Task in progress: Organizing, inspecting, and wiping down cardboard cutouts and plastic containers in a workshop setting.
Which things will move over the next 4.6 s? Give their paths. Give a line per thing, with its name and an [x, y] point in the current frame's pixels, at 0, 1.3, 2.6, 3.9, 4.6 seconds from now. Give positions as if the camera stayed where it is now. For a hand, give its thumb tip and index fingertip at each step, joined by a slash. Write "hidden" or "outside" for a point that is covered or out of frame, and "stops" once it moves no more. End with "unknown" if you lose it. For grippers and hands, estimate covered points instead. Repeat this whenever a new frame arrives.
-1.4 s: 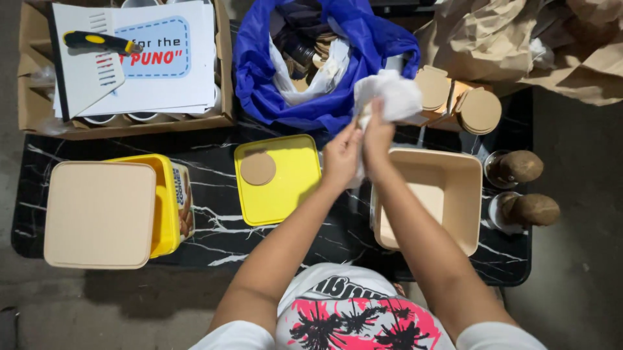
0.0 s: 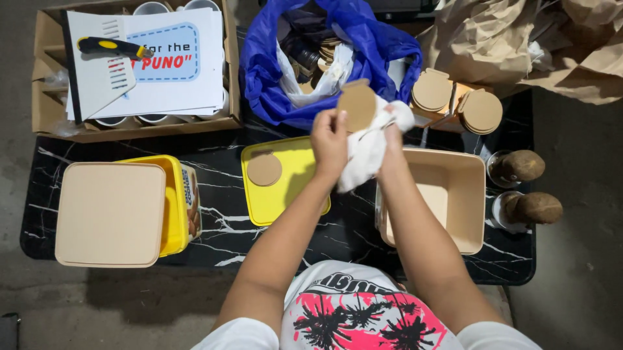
white cloth rag: [372, 141] [386, 126] [399, 132] [494, 154] [439, 117]
round tabbed cardboard cutout: [356, 106] [357, 125] [264, 166] stops
round tabbed cardboard cutout: [431, 90] [431, 90] [431, 90] [434, 86] [389, 85]
left hand: [348, 114]/[344, 117] [352, 119]/[344, 120] [289, 179]/[263, 148] [432, 108]/[417, 76] [381, 98]/[369, 77]
right hand: [388, 100]/[362, 101] [375, 112]/[377, 110] [432, 99]/[412, 92] [534, 174]/[508, 168] [452, 99]/[430, 108]

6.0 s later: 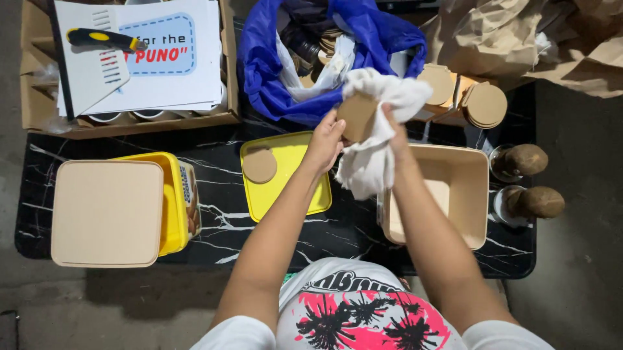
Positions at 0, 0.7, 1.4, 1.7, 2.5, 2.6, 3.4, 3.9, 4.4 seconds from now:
white cloth rag: [382, 131] [380, 113] [380, 118] [388, 118] [440, 119] [427, 122] [391, 130] [450, 135] [510, 146]
round tabbed cardboard cutout: [357, 117] [351, 127] hidden hidden [295, 138] [267, 151] [257, 160] [268, 155] [279, 150]
round tabbed cardboard cutout: [436, 85] [436, 85] [436, 85] [436, 85] [436, 85] [436, 85] [436, 85] [436, 85] [468, 65]
left hand: [344, 119]/[351, 106] [365, 126]/[362, 126] [371, 131]/[363, 129] [378, 135]/[366, 134] [289, 137]/[282, 121] [263, 149]/[256, 135] [278, 177]/[258, 140] [279, 172]/[275, 136] [450, 108]/[442, 80]
right hand: [385, 103]/[365, 103] [363, 102]/[370, 98] [386, 82]/[380, 84] [401, 80]/[386, 87] [391, 87]/[374, 98] [382, 90]/[366, 102] [397, 83]/[386, 103] [472, 78]/[451, 98] [531, 89]/[508, 96]

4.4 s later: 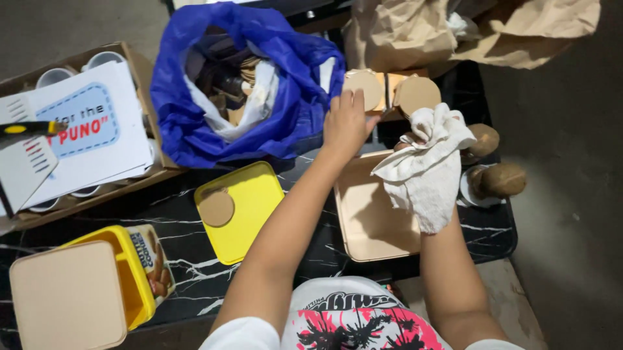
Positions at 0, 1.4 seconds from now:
white cloth rag: [428, 163] [321, 154]
round tabbed cardboard cutout: [363, 89] [268, 171]
left hand: [377, 121]/[361, 94] [286, 173]/[260, 146]
right hand: [433, 101]/[414, 111] [303, 141]/[303, 129]

